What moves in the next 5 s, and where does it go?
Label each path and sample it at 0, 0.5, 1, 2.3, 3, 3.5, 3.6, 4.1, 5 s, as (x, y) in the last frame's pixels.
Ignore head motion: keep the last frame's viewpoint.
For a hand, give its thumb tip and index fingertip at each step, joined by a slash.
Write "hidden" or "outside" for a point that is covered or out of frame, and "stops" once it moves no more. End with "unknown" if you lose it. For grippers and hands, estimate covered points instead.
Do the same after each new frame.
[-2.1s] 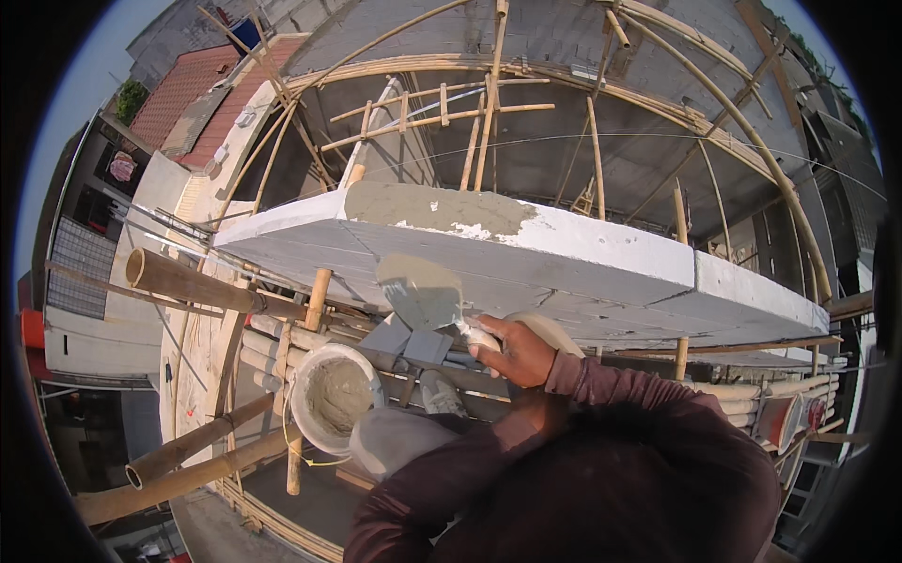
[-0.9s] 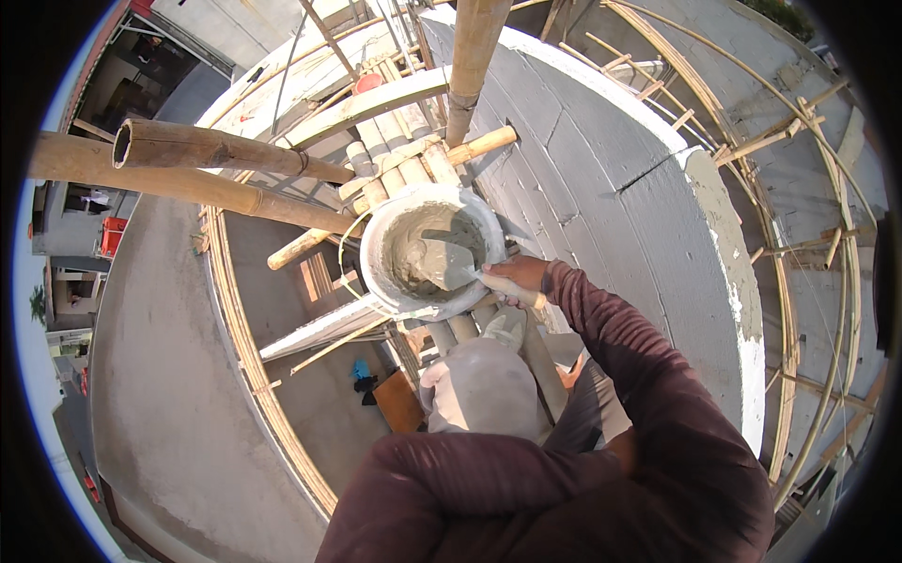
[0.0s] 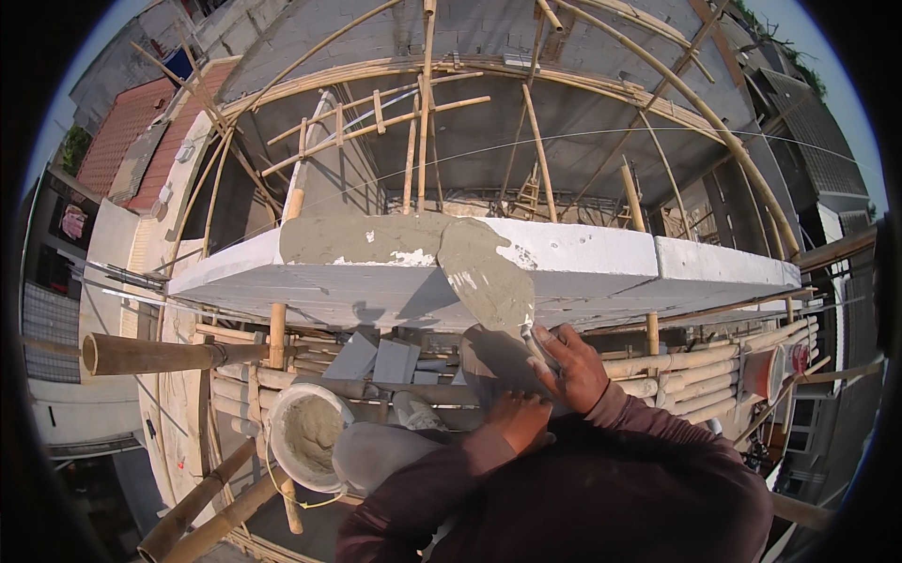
steel trowel with wooden handle: (500, 293) (371, 284) (505, 279) (332, 417) (332, 417) (332, 417) (332, 417) (332, 417) (327, 436)
wedge-shaped white concrete block: hidden hidden hidden (550, 344) (477, 349) (490, 354) (488, 353) (474, 370) outside
left hand: (551, 436)/(541, 405) (551, 432)/(543, 411) (538, 428)/(530, 403) (539, 460)/(533, 429) (535, 468)/(519, 440) (502, 432)/(474, 398) (489, 423)/(457, 385) (479, 377)/(426, 320) outside
right hand: (541, 364)/(541, 326) (417, 353)/(404, 307) (535, 352)/(532, 300) (554, 353)/(565, 336) (496, 353)/(493, 333) (510, 364)/(510, 336) (511, 366)/(508, 333) (493, 392)/(470, 317) (329, 415)/(328, 406)

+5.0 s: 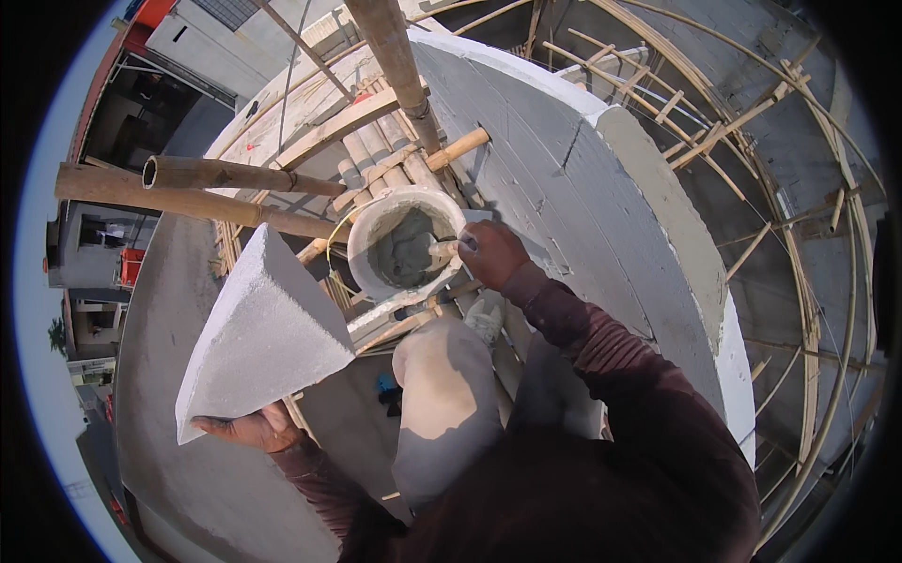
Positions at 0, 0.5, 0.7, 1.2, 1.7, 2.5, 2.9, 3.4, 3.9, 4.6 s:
steel trowel with wooden handle: (431, 253) (422, 237) (415, 262) (445, 233) (566, 234) (698, 356) (675, 326) (705, 396) (604, 195) (426, 250)
wedge-shaped white concrete block: (264, 335) (301, 386) (304, 381) (297, 342) (318, 254) (418, 191) (419, 187) (444, 186) (362, 229) (321, 271)
left hand: (202, 424)/(202, 373) (242, 445)/(249, 421) (243, 433)/(249, 413) (221, 399)/(231, 369) (231, 332)/(250, 277) (294, 194)/(333, 167) (295, 189)/(333, 161) (320, 177)/(361, 155) (246, 259)/(274, 224) (267, 320)/(222, 300)
right hand: (463, 246)/(468, 238) (445, 242)/(443, 235) (426, 272)/(428, 267) (484, 245)/(478, 252) (608, 294)/(584, 283) (645, 425)/(684, 407) (635, 406)/(677, 374) (650, 454)/(692, 439) (580, 280)/(609, 235) (429, 263)/(446, 255)

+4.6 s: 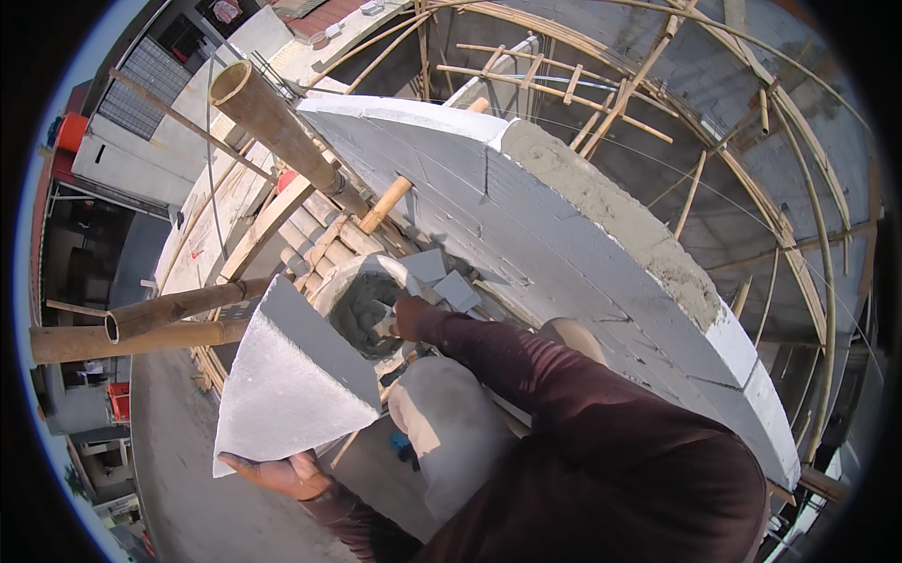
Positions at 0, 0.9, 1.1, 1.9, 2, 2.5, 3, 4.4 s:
wedge-shaped white concrete block: (292, 380) (686, 264) (679, 244) (665, 239) (665, 240) (659, 233) (661, 228) (671, 234)
left hand: (263, 443)/(217, 435) (606, 205)/(591, 202) (591, 187)/(566, 197) (584, 182)/(547, 192) (582, 184)/(548, 194) (578, 180)/(544, 188) (576, 174)/(547, 177) (549, 191)/(548, 149)
right hand: (388, 333)/(401, 318) (714, 341)/(753, 299) (714, 316)/(744, 274) (697, 309)/(729, 252) (696, 311)/(728, 252) (689, 305)/(718, 255) (685, 303)/(715, 252) (679, 318)/(706, 271)

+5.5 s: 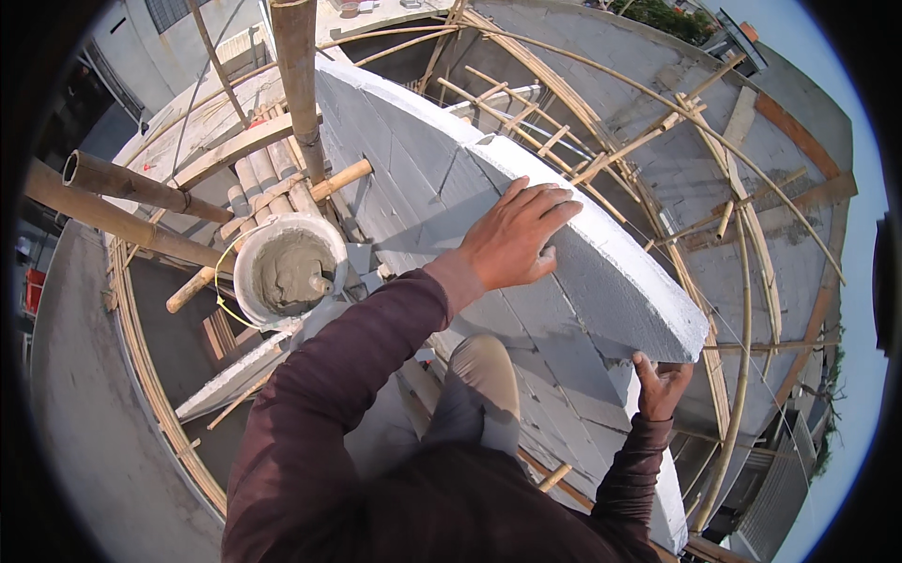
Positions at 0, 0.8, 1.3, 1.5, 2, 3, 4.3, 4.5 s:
wedge-shaped white concrete block: (603, 267) (621, 262) (610, 250) (605, 275) (601, 280) (594, 278) (583, 255) (580, 256)
left hand: (550, 250)/(577, 207) (572, 253)/(596, 215) (592, 256)/(609, 217) (583, 250)/(609, 220) (582, 248)/(612, 228) (539, 248)/(587, 217) (480, 148)/(476, 135) (477, 153)/(470, 142)
right hand: (634, 357)/(675, 331) (656, 417)/(666, 403) (439, 50)/(447, 17) (464, 119)/(475, 79) (454, 123)/(464, 83) (574, 357)/(638, 330) (575, 344)/(632, 325) (573, 346)/(628, 327)

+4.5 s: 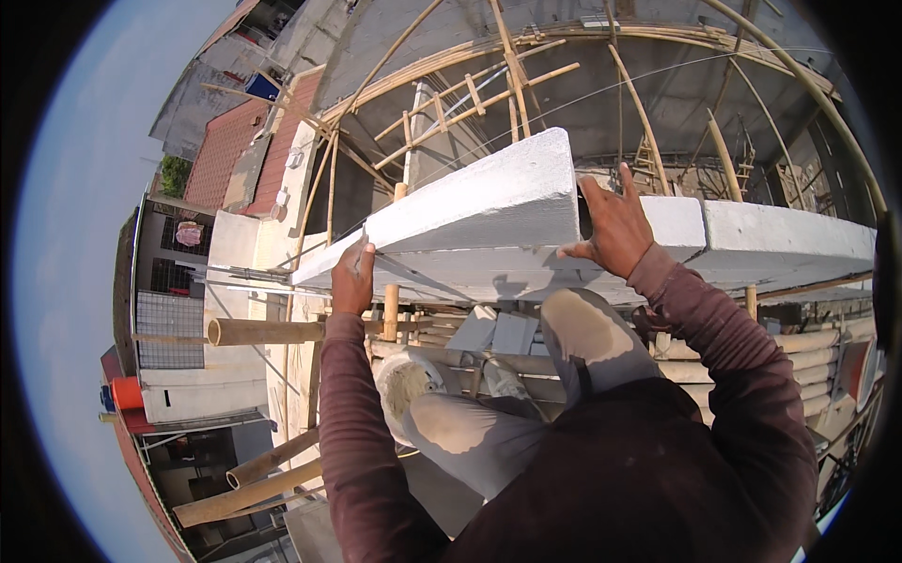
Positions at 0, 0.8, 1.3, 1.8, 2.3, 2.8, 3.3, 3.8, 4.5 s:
wedge-shaped white concrete block: (489, 200) (497, 201) (503, 198) (489, 210) (494, 215) (473, 213) stops
left hand: (370, 248)/(367, 242) (385, 246)/(384, 231) (389, 234)/(389, 220) (421, 226)/(422, 214) (425, 226)/(425, 207) (394, 273)/(390, 263) (228, 371)/(228, 371) (220, 308)/(226, 321) (227, 336)/(233, 341)
right hand: (569, 253)/(583, 185) (565, 271)/(579, 196) (629, 248)/(647, 201) (503, 176)/(562, 217) (384, 183)/(430, 189) (653, 304)/(650, 277) (713, 215)/(719, 186) (713, 225)/(720, 185) (699, 254)/(713, 208)

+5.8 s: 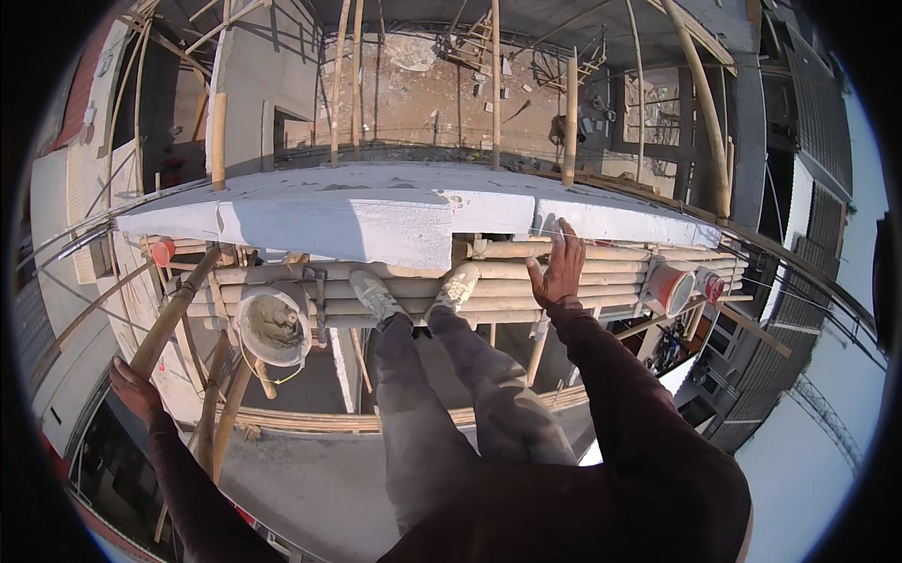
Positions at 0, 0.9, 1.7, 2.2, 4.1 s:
steel trowel with wooden handle: (286, 332) (286, 332) (286, 332) (402, 320) (487, 289)
white mortar bucket with yellow handle: (273, 325) (277, 322) (279, 338) (394, 327) (535, 350)
left hand: (119, 358)/(115, 358) (286, 354)/(310, 351) (289, 379)/(294, 373) (363, 379)/(361, 368) (497, 354)/(494, 353)
right hand: (526, 261)/(552, 226) (438, 322)/(444, 306) (464, 344)/(471, 329) (413, 371)/(426, 361) (545, 394)/(543, 385)

